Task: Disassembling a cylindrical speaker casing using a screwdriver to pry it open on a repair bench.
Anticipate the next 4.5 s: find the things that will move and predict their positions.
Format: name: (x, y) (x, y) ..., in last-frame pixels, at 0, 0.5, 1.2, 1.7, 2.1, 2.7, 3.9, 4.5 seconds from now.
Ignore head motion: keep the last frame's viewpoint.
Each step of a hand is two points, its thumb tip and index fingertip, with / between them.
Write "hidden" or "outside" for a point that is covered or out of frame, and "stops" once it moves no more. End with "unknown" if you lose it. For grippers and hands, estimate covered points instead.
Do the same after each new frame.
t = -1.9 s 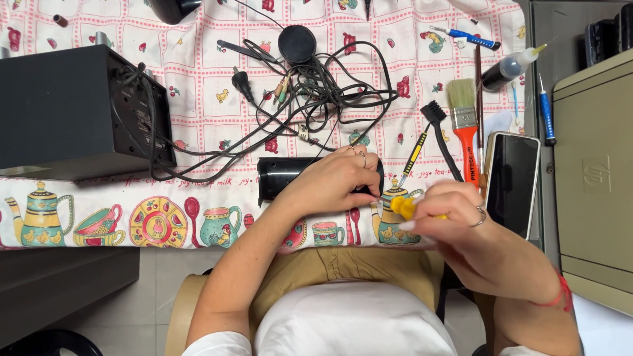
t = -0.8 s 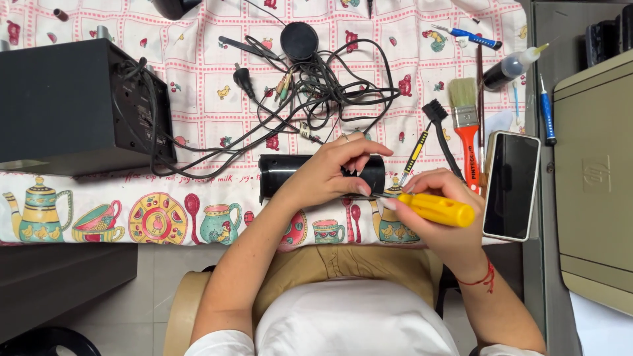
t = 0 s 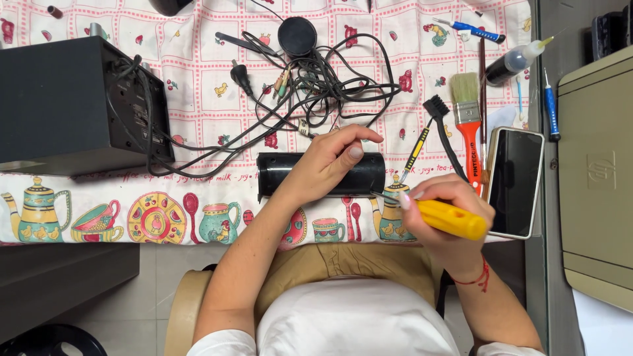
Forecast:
yellow-handled screwdriver: (435, 212) (461, 212) (457, 163) (415, 184) (410, 185) (388, 173) hidden (402, 195)
black cylindrical speaker casing: (320, 174) (319, 174) (319, 179) (319, 181) (319, 182) (317, 183) (310, 186) (305, 189)
left hand: (363, 143)/(386, 135) (357, 145)/(376, 140) (371, 209)/(356, 162) (368, 216)/(356, 167) (368, 218)/(357, 169) (364, 220)/(357, 167) (382, 207)/(381, 180) (378, 201)/(392, 200)
right hand: (401, 197)/(420, 203) (432, 191)/(447, 194) (440, 154)/(501, 143) (404, 196)/(428, 172) (414, 202)/(420, 178) (442, 217)/(407, 201) (440, 196)/(449, 196) (421, 175)/(407, 183)

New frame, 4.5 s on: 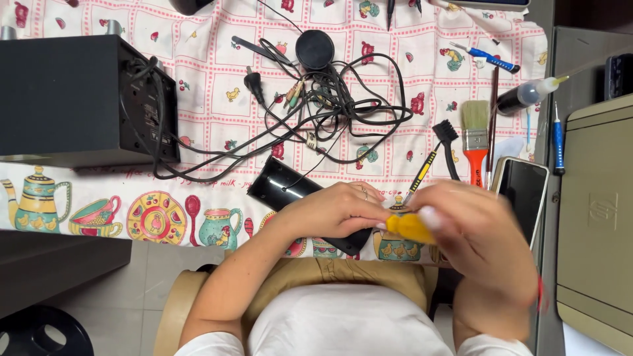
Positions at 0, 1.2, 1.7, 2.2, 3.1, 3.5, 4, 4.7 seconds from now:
yellow-handled screwdriver: (409, 227) (392, 241) (371, 250) (373, 252) (382, 251) (379, 254) (401, 245) (385, 243)
left hand: (383, 226)/(396, 225) (382, 234)/(381, 231) (376, 238)/(383, 236) (375, 240)/(387, 236) (376, 237)/(386, 236) (373, 239)/(385, 239) (379, 235)/(385, 230) (375, 233)/(385, 234)
right hand: (431, 212)/(414, 214) (412, 299)/(397, 272) (404, 305)/(420, 292) (405, 308)/(421, 297) (418, 289)/(389, 268) (423, 293)/(381, 283) (406, 259)/(424, 238) (416, 274)/(390, 251)

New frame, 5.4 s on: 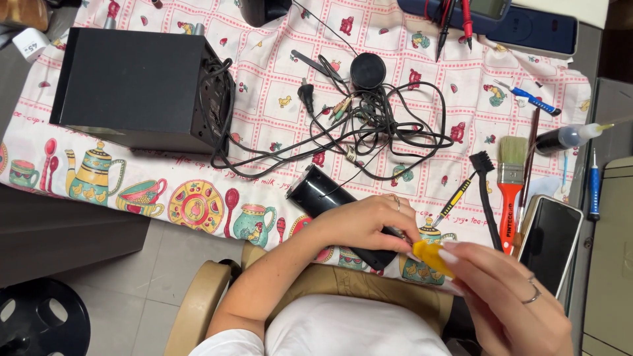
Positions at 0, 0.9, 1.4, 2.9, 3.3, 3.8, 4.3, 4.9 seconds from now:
yellow-handled screwdriver: (432, 256) (431, 259) (425, 255) (433, 255) (445, 256) stops
left hand: (412, 253)/(418, 248) (411, 248)/(401, 247) (405, 248)/(392, 239) (412, 248)/(406, 245) (413, 247)/(402, 241) (411, 246)/(419, 247) stops
right hand: (457, 280)/(444, 259) (484, 296)/(432, 269) (428, 277)/(456, 243) (452, 277)/(449, 256) (444, 263)/(479, 251) (489, 282)/(450, 257) (449, 260)/(486, 247) (453, 265)/(486, 247)

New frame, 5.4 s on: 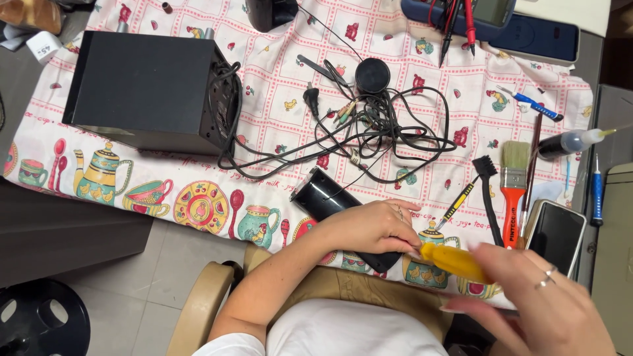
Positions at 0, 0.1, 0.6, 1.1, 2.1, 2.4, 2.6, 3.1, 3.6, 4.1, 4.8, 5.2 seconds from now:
yellow-handled screwdriver: (450, 259) (451, 259) (448, 261) (450, 262) (453, 257) (446, 254) (445, 255) (468, 266) (443, 271) (435, 256) (430, 264) (431, 254)
left hand: (414, 253)/(420, 252) (414, 252)/(420, 253) (414, 253)/(418, 254) (414, 253)/(418, 252) (414, 256)/(417, 254) (398, 264)/(403, 218) (381, 275)/(383, 212) (382, 276)/(377, 219) (384, 274)/(377, 218) stops
right hand: (452, 307)/(478, 248) (453, 281)/(487, 250) (457, 308)/(447, 272) (510, 312)/(451, 281) (452, 271)/(474, 235) (451, 266)/(458, 249) (465, 286)/(457, 251) (493, 291)/(494, 263) (451, 299)/(457, 278) (458, 307)/(465, 313) (451, 282)/(460, 284) (481, 280)/(460, 291)

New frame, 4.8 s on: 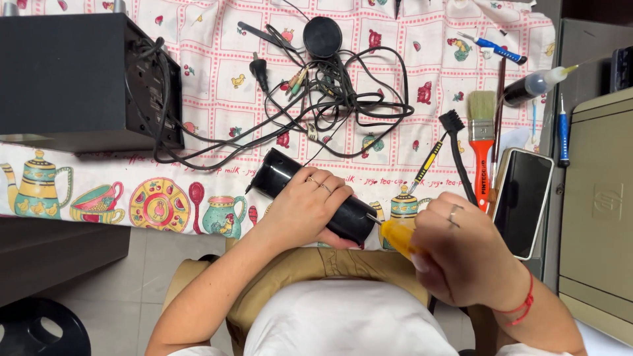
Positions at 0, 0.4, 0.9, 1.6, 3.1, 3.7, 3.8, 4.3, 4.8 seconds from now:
yellow-handled screwdriver: (400, 235) (394, 228) (409, 237) (415, 238) (436, 239) (432, 242) (434, 242) (425, 239) (421, 236)
right hand: (421, 251)/(431, 251) (446, 249)/(426, 263) (427, 235)/(446, 245) (450, 272)/(438, 270) (406, 232)/(426, 223) (402, 234)/(425, 226) (404, 234)/(427, 226) (395, 231)/(417, 224) (391, 229)/(413, 222)

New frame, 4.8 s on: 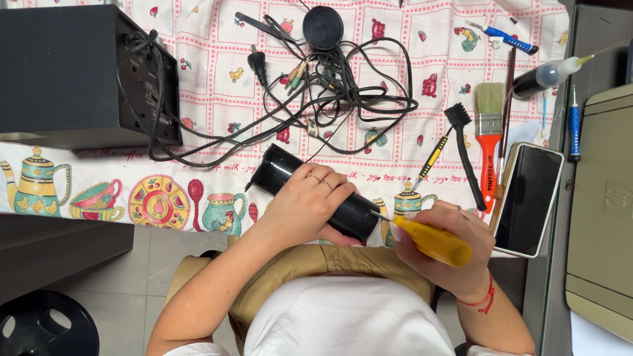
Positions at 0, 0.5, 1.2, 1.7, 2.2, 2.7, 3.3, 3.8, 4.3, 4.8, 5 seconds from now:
yellow-handled screwdriver: (424, 236) (428, 239) (418, 242) (417, 244) (416, 247) (416, 249) (425, 258) (414, 255) (424, 224) (422, 245) (406, 256)
right hand: (394, 229)/(416, 222) (400, 231)/(421, 224) (389, 237)/(410, 225) (390, 237)/(410, 227) (388, 240)/(408, 229) (388, 242)/(411, 232) (396, 248)/(417, 239) (388, 247)/(409, 238) (401, 226)/(455, 218) (392, 246)/(429, 269) (372, 256)/(395, 268)

